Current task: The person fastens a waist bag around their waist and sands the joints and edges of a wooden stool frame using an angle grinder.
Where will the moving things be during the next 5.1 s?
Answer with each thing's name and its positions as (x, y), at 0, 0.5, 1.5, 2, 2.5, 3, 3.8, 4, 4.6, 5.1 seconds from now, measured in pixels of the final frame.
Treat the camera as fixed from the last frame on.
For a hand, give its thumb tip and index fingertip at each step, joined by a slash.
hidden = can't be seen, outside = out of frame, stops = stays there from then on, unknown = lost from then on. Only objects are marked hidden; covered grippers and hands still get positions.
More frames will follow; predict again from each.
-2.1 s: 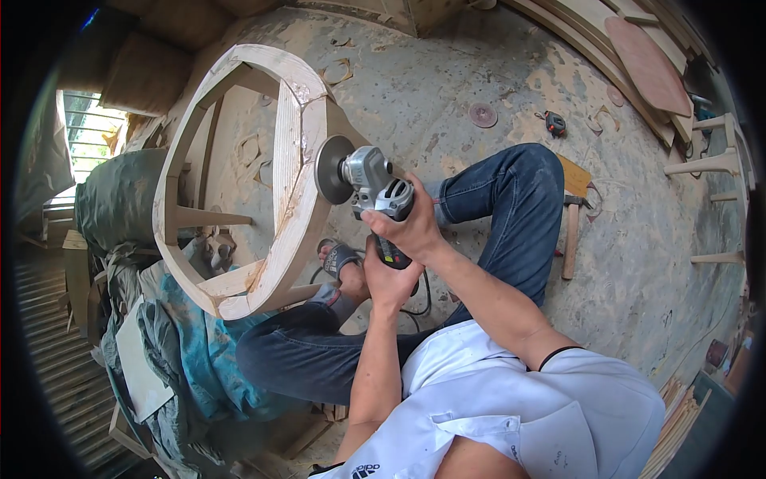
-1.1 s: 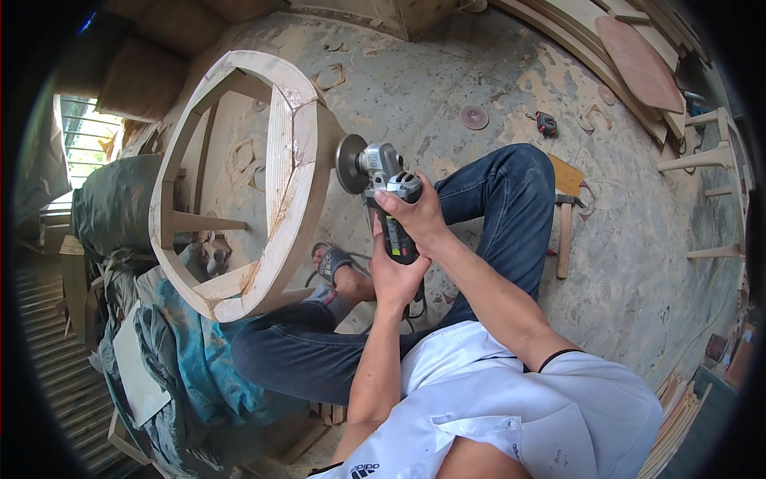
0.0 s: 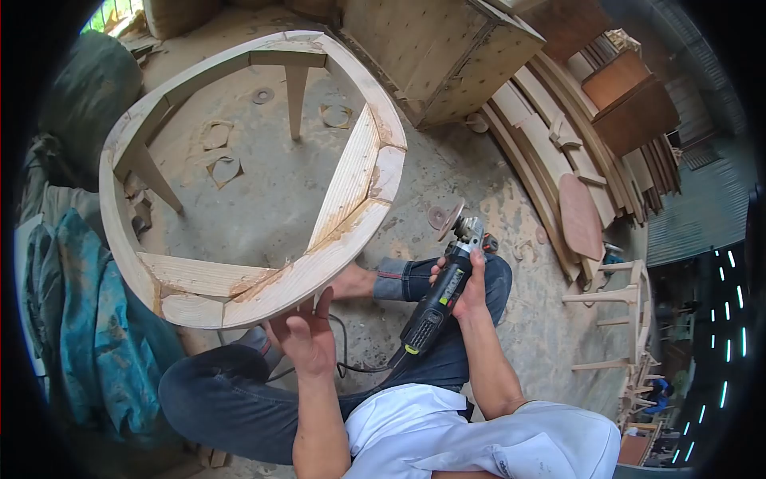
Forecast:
black and silver angle grinder: (445, 285) (440, 294) (485, 284) (463, 283) (428, 279) (407, 275) (407, 272) (403, 275) (407, 269) (409, 265)
round wooden stool frame: (249, 182) (245, 190) (273, 169) (273, 170) (280, 165) stops
left hand: (292, 322)/(274, 280) (308, 297)/(280, 271) (380, 252)/(349, 231) (365, 257)/(346, 235) (430, 339)/(406, 308) (421, 330)/(395, 300) (416, 327)/(389, 299) (410, 326)/(384, 299) (415, 324)/(390, 298) (415, 320)/(391, 298)
right hand: (479, 247)/(447, 257) (482, 255)/(445, 261) (518, 253)/(490, 249) (497, 254)/(468, 250) (441, 273)/(431, 263) (407, 290)/(419, 266) (408, 284)/(416, 264) (405, 287)/(416, 267) (410, 277)/(418, 258) (414, 272)/(415, 255)

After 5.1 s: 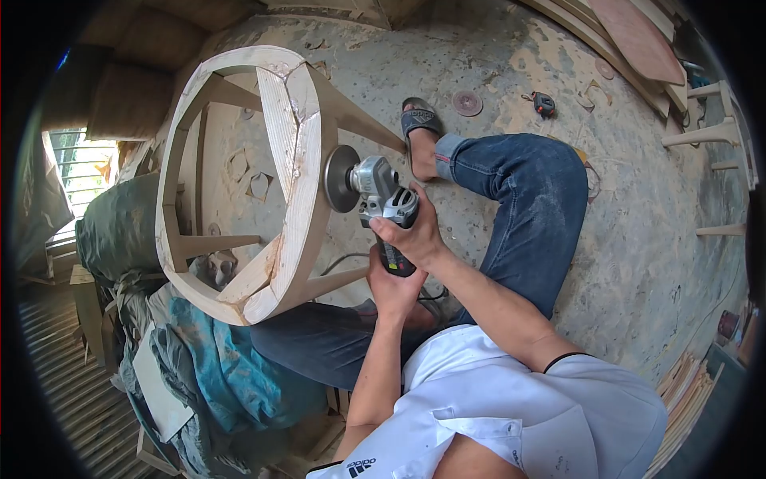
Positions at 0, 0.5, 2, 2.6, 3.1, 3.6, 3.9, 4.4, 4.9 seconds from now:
black and silver angle grinder: (387, 206) (387, 196) (392, 171) (394, 157) (438, 173) (431, 205) (389, 174) (357, 197) (190, 228)
round wooden stool frame: (251, 186) (251, 186) (251, 186) (251, 186) (251, 186) (226, 185) (195, 169) (185, 180) (180, 185)
left hand: (427, 259)/(395, 243) (430, 251)/(396, 233) (442, 227)/(412, 222) (447, 214)/(417, 208) (446, 244)/(417, 213) (232, 278)/(208, 251) (148, 252)/(127, 226) (142, 273)/(118, 263) (161, 275)/(144, 301)
right hand: (370, 224)/(392, 191) (370, 214)/(391, 183) (376, 176)/(385, 156) (380, 154)/(390, 138) (434, 134)/(426, 141) (434, 160)/(417, 149) (375, 184)/(391, 137) (359, 175)/(343, 164) (199, 267)/(179, 202)

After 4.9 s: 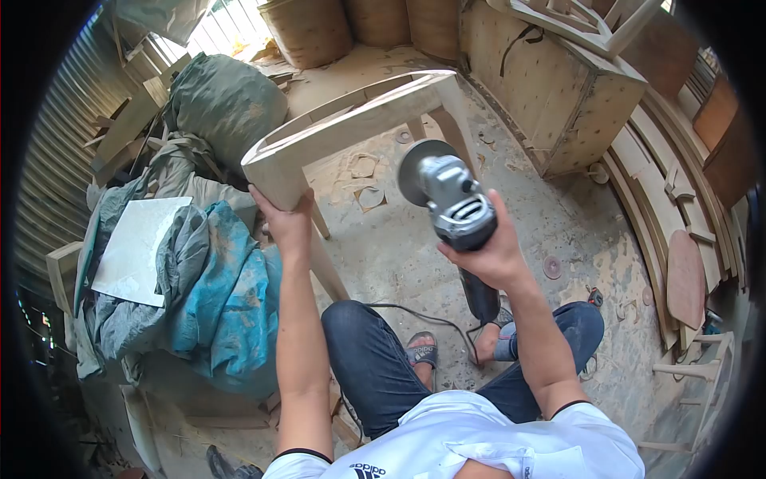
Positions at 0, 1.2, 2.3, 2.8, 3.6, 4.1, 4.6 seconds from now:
black and silver angle grinder: (462, 222) (477, 178) (487, 162) (407, 184) (504, 157) (479, 157) (486, 155)
left hand: (310, 193)/(255, 187) (306, 202)/(268, 183) stops
right hand: (439, 247)/(466, 197) (455, 177)/(473, 148) (469, 166)/(480, 141) (413, 219)/(419, 169) (490, 149)/(492, 140) (467, 178)/(472, 139) (474, 170)/(478, 135)

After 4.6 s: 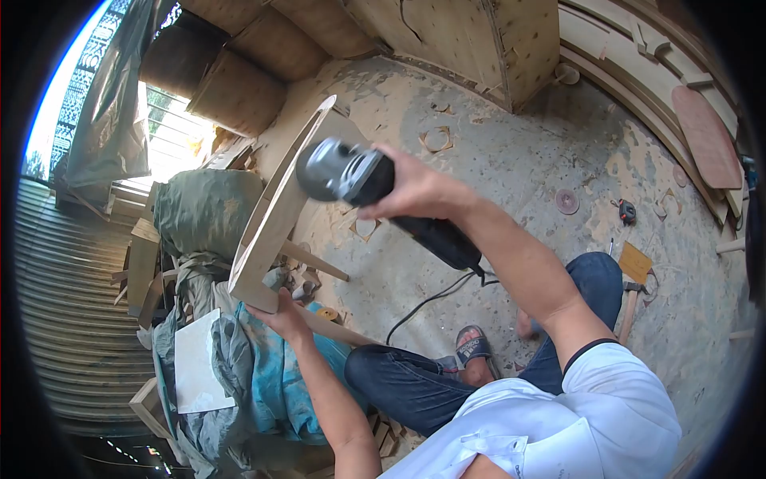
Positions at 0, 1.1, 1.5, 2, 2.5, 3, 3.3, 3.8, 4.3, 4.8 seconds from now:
black and silver angle grinder: (373, 187) (407, 187) (395, 202) (391, 199) (469, 192) (562, 204) (587, 195) (557, 201) (542, 207) (562, 204)
round wooden stool frame: (287, 206) (293, 209) (292, 211) (290, 210) (300, 215) (331, 223) (361, 237) (326, 239) (327, 234) (350, 227)
left hand: (285, 291)/(248, 294) (284, 290)/(249, 292) (282, 291)/(248, 293) (283, 291)/(248, 294) (271, 290)/(231, 304) (325, 200)/(296, 184) (362, 260)/(339, 207) (330, 310)/(331, 266) (355, 271)/(342, 231) (406, 222)/(369, 197)
right hand: (362, 217)/(358, 168) (386, 197)/(388, 173) (366, 207)/(371, 192) (358, 198)/(364, 186) (441, 152)/(446, 152) (551, 160)/(542, 157) (589, 146)/(575, 141) (556, 150)/(544, 144) (532, 162)/(526, 157) (557, 158)/(548, 155)

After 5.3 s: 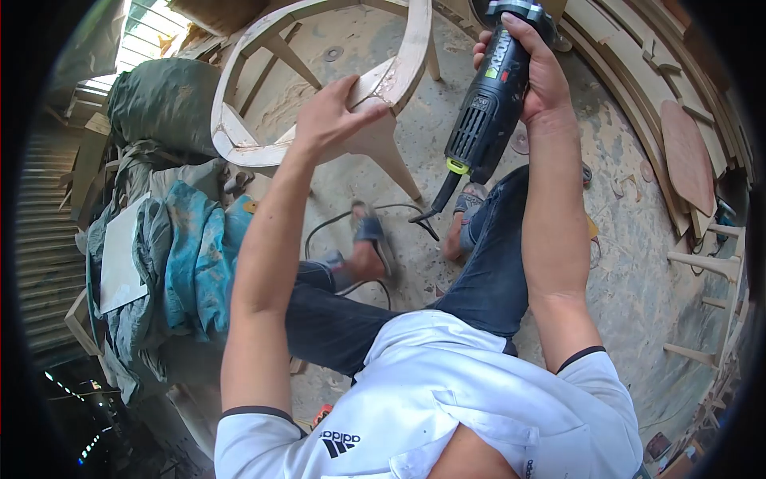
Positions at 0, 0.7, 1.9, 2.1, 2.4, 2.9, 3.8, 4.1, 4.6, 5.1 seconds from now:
black and silver angle grinder: (497, 81) (502, 127) (474, 146) (470, 155) (474, 163) (466, 160) (448, 197) (441, 194) (441, 205) (458, 211)
round wooden stool frame: (326, 84) (282, 111) (297, 122) (297, 122) (297, 122) (313, 94) (327, 92) (327, 92) (328, 93) (333, 89)
left hand: (386, 113)/(355, 81) (379, 121)/(352, 95) (240, 451)/(297, 451) outside/(293, 476) (203, 475)/(260, 469) (266, 176)/(295, 172) (435, 267)/(437, 238) (447, 267)/(435, 226) (284, 186)/(323, 167) (305, 161)/(322, 144)
right hand: (508, 22)/(489, 33) (508, 72)/(490, 78) (479, 116)/(464, 113) (470, 122)/(464, 113) (480, 124)/(471, 120) (475, 121)/(467, 117) (443, 181)/(442, 168) (425, 198)/(433, 178) (454, 181)/(448, 176) (484, 183)/(474, 175)

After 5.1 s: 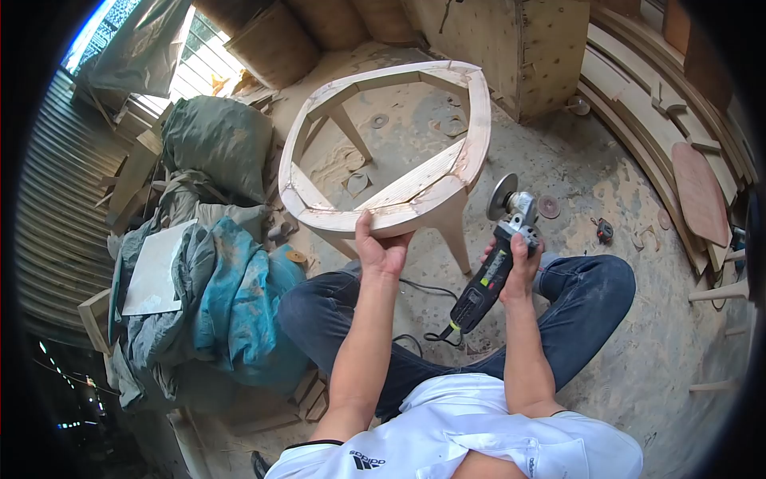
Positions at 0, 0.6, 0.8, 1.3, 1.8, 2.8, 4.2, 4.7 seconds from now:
black and silver angle grinder: (497, 261) (534, 258) (541, 256) (501, 262) (489, 245) (487, 244) (474, 245) (471, 246)
left hand: (367, 211)/(379, 200) (465, 301)/(469, 298) (462, 345)/(454, 349) (460, 275)/(462, 271) (488, 309)/(474, 279) (478, 304)/(466, 279) (469, 304)/(461, 274) (467, 305)/(457, 279)
right hand: (519, 234)/(509, 230) (566, 218)/(551, 217) (574, 221)/(560, 218) (530, 232)/(516, 229) (489, 237)/(498, 234) (486, 235)/(492, 235) (464, 240)/(491, 237) (463, 242)/(485, 237)

